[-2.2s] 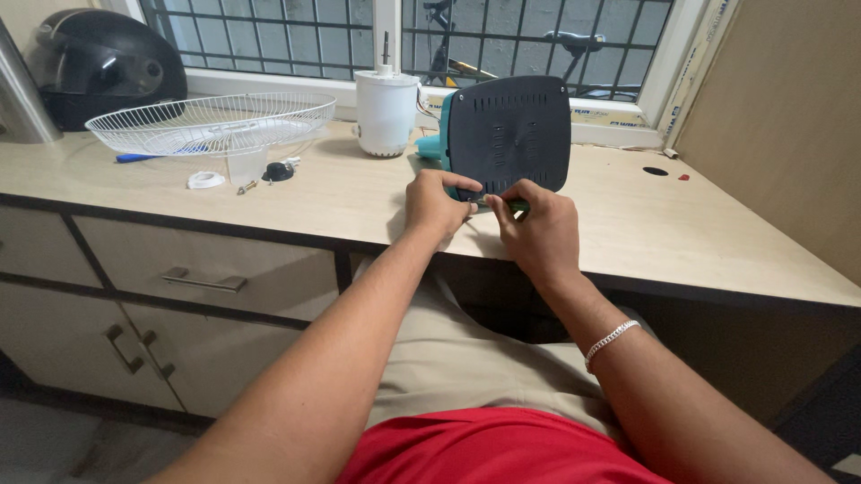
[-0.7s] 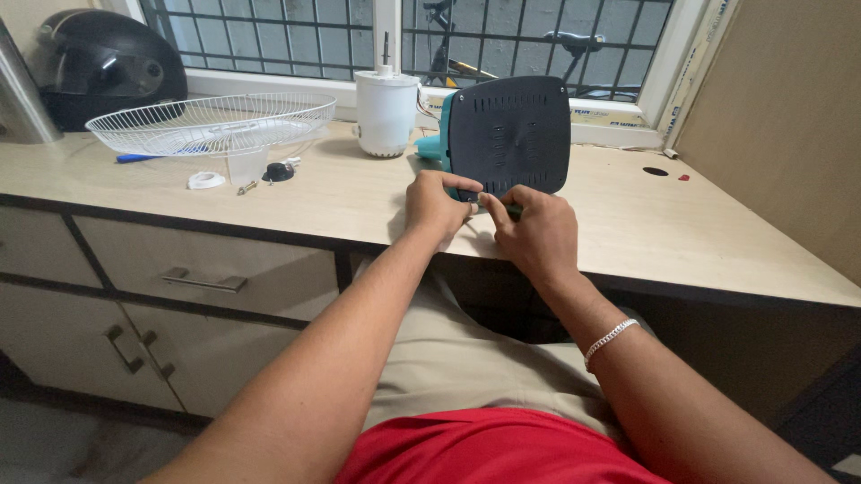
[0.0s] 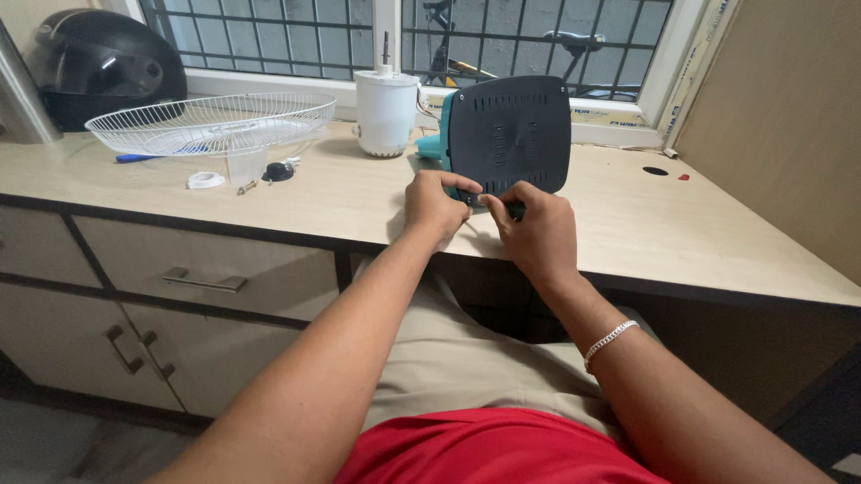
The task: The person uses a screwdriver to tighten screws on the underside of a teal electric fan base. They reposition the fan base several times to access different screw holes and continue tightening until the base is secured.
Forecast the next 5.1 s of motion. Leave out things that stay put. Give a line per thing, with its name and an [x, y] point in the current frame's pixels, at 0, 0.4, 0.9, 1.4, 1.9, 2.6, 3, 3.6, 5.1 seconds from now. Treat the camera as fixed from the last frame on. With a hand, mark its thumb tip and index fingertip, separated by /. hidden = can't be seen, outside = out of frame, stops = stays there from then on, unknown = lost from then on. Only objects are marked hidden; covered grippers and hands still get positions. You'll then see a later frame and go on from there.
green screwdriver: [513, 207] [513, 203] [523, 194] [528, 192] [517, 191] [515, 198] [515, 199] [507, 204] [511, 207]
left hand: [469, 215]/[478, 190] [452, 181]/[445, 175] [454, 163]/[446, 165] [451, 160]/[443, 165] [452, 163]/[443, 163] [458, 162]/[448, 165] [456, 163]/[449, 170] stops
right hand: [484, 201]/[504, 210] [488, 200]/[504, 195] [501, 190]/[515, 189] [506, 190]/[514, 187] [517, 188]/[515, 188] [497, 193]/[503, 196] [495, 198]/[500, 198] [485, 204]/[493, 198] [487, 203]/[508, 196]

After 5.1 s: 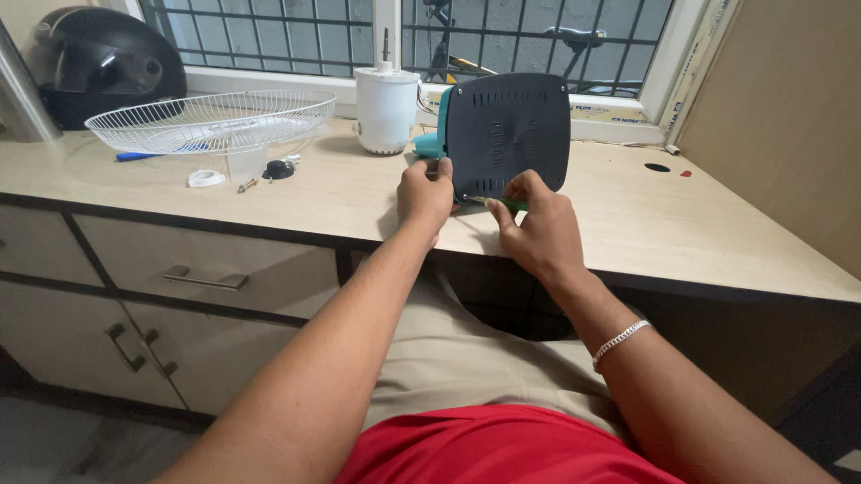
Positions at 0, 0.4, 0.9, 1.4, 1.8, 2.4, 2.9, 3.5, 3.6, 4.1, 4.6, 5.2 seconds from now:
right hand: [486, 201]/[507, 194] [490, 196]/[510, 215] [487, 201]/[503, 197] [484, 202]/[498, 205] [488, 203]/[499, 204] [494, 205]/[506, 193] [499, 200]/[503, 203] [492, 205]/[500, 200] [492, 207]/[502, 197] [488, 204]/[503, 211] stops

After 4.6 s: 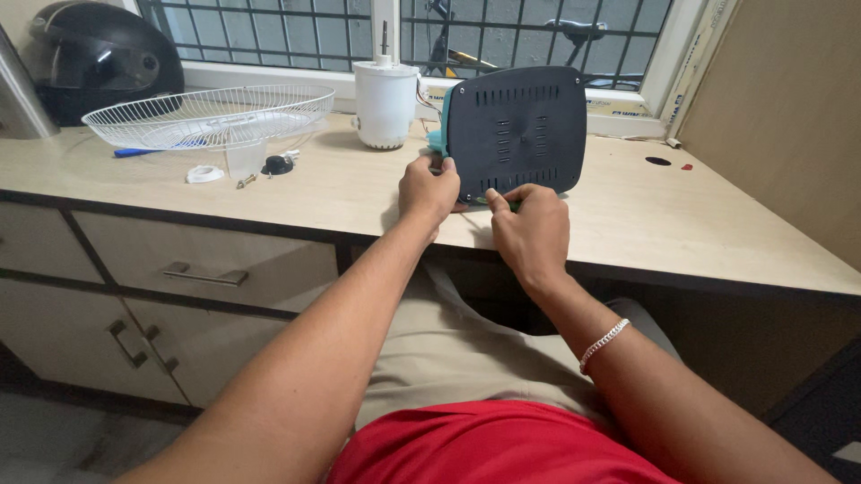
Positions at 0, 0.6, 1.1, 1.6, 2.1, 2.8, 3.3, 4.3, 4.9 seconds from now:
teal fan base with black bottom plate: [515, 130] [514, 130] [511, 130] [505, 127] [505, 127] [505, 127] [505, 127] [505, 127] [496, 130]
green screwdriver: [510, 204] [507, 196] [512, 194] [543, 167] [559, 166] [559, 167] [583, 178] [580, 183] [596, 178]
left hand: [451, 160]/[452, 166] [451, 164]/[440, 160] [447, 169]/[426, 158] [380, 194]/[369, 186] [278, 167]/[258, 164] [267, 168]/[262, 164] [316, 161]/[316, 161] [523, 188]/[514, 168] [458, 178]/[418, 179]
right hand: [488, 192]/[500, 203] [493, 185]/[500, 199] [497, 179]/[503, 197] [562, 168]/[535, 191] [576, 160]/[558, 191] [576, 159]/[556, 192] [581, 176]/[567, 174] [530, 180]/[530, 196] [580, 159]/[572, 173]

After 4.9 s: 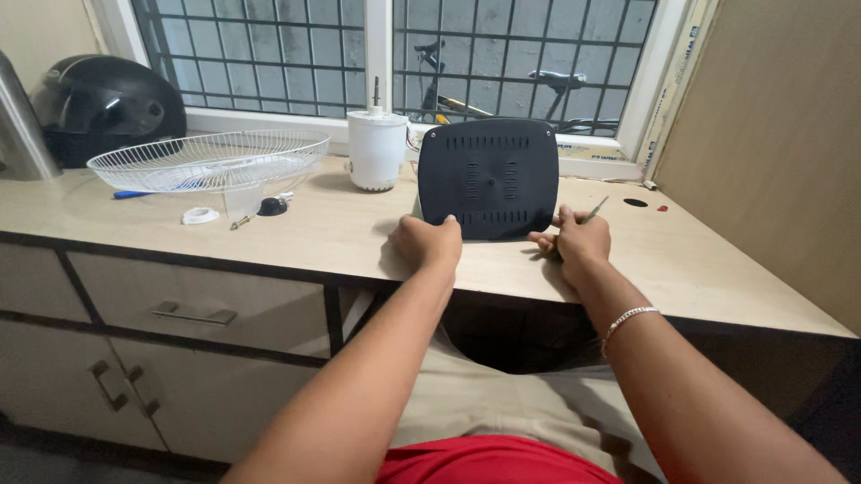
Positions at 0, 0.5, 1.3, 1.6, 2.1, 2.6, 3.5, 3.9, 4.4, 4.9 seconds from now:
green screwdriver: [581, 222] [556, 223] [513, 226] [499, 232] [494, 232] [492, 233] [518, 227] [527, 242] [529, 219] [526, 222]
left hand: [452, 222]/[414, 223] [459, 216]/[390, 180] [455, 203]/[447, 198] [459, 200]/[449, 194] [462, 203]/[455, 197] [465, 207]/[457, 202] [468, 215]/[434, 187] [467, 220]/[455, 171] [491, 244]/[483, 220] [482, 235]/[479, 224]
right hand: [565, 205]/[559, 217] [529, 216]/[525, 230] [482, 233]/[489, 235] [469, 242]/[474, 238] [467, 244]/[477, 243] [468, 246]/[476, 243] [508, 212]/[510, 220] [522, 224]/[531, 207] [527, 217]/[523, 210] [505, 219]/[501, 222]

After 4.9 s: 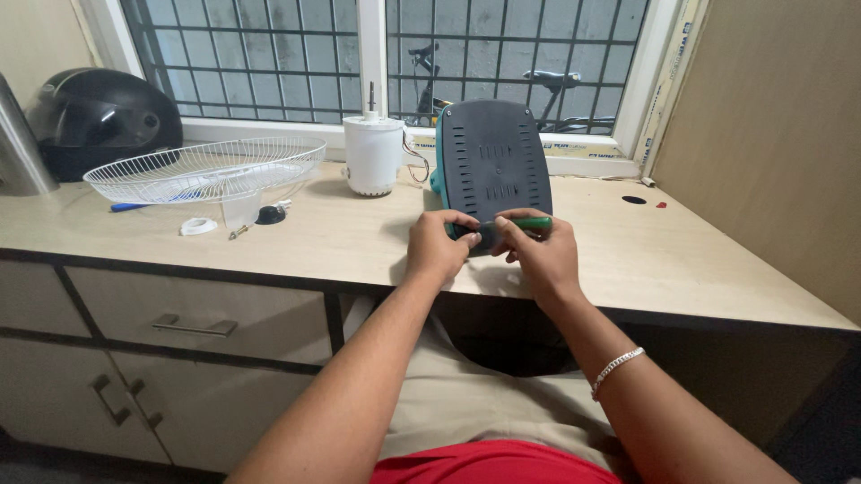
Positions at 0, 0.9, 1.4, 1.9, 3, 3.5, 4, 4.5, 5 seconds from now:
green screwdriver: [522, 223] [509, 238] stops
right hand: [501, 221]/[497, 224] [487, 228]/[489, 236] [484, 228]/[488, 239] [486, 225]/[488, 236] [487, 229]/[498, 235] [495, 221]/[503, 234] stops

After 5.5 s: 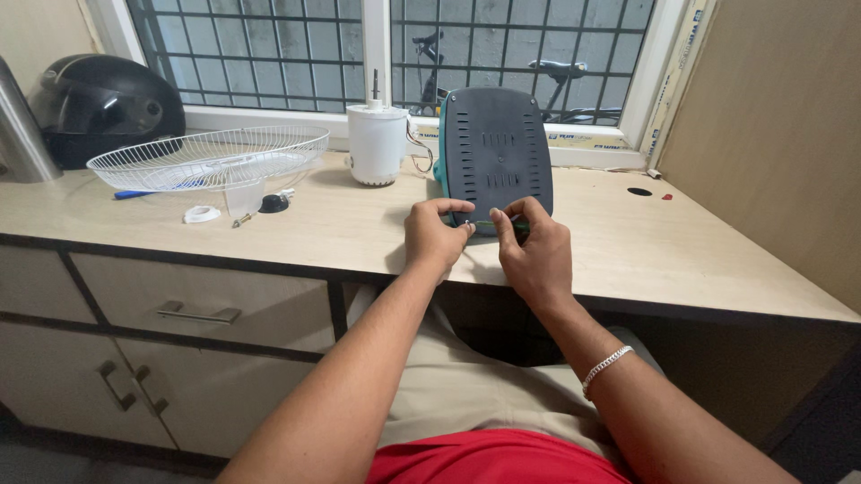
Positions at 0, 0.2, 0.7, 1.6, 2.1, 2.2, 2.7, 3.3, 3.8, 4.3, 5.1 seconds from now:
green screwdriver: [515, 226] [515, 226] [516, 226] [510, 219] [508, 219] [508, 219] [511, 220] [514, 218] [509, 215] [500, 218] [495, 215]
right hand: [495, 214]/[502, 224] [495, 213]/[504, 222] [496, 212]/[505, 224] [495, 219]/[506, 201] [498, 216]/[505, 209] [495, 215]/[504, 207] [483, 217]/[503, 218] [493, 208]/[496, 203] [496, 212]/[504, 202] [513, 209]/[516, 178] [503, 215]/[504, 182]

